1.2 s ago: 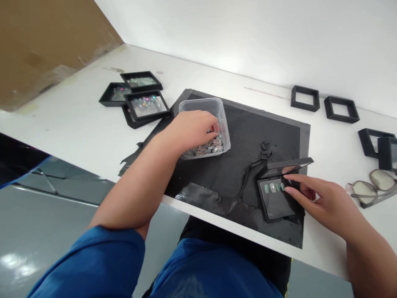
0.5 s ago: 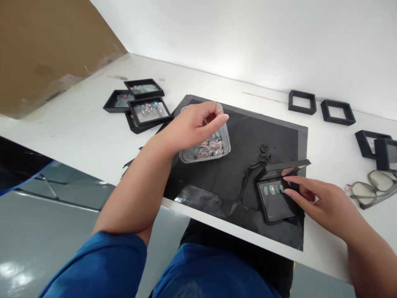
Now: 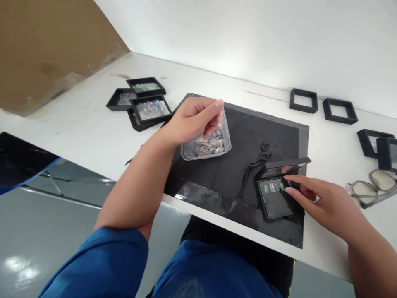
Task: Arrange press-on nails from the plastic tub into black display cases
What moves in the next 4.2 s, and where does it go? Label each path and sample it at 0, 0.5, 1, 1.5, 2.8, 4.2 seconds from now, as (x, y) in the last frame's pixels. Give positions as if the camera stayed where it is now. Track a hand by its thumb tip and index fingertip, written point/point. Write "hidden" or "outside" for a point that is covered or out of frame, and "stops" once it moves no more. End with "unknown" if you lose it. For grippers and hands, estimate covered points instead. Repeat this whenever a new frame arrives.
left hand: (224, 107)/(213, 125) (225, 120)/(201, 132) (217, 139)/(219, 139) (219, 130)/(216, 130) (235, 126)/(221, 132) (312, 222)/(280, 227)
right hand: (288, 191)/(284, 182) (288, 193)/(284, 183) (289, 192)/(285, 182) (288, 192)/(285, 182) (288, 194)/(286, 182) (297, 221)/(296, 207)

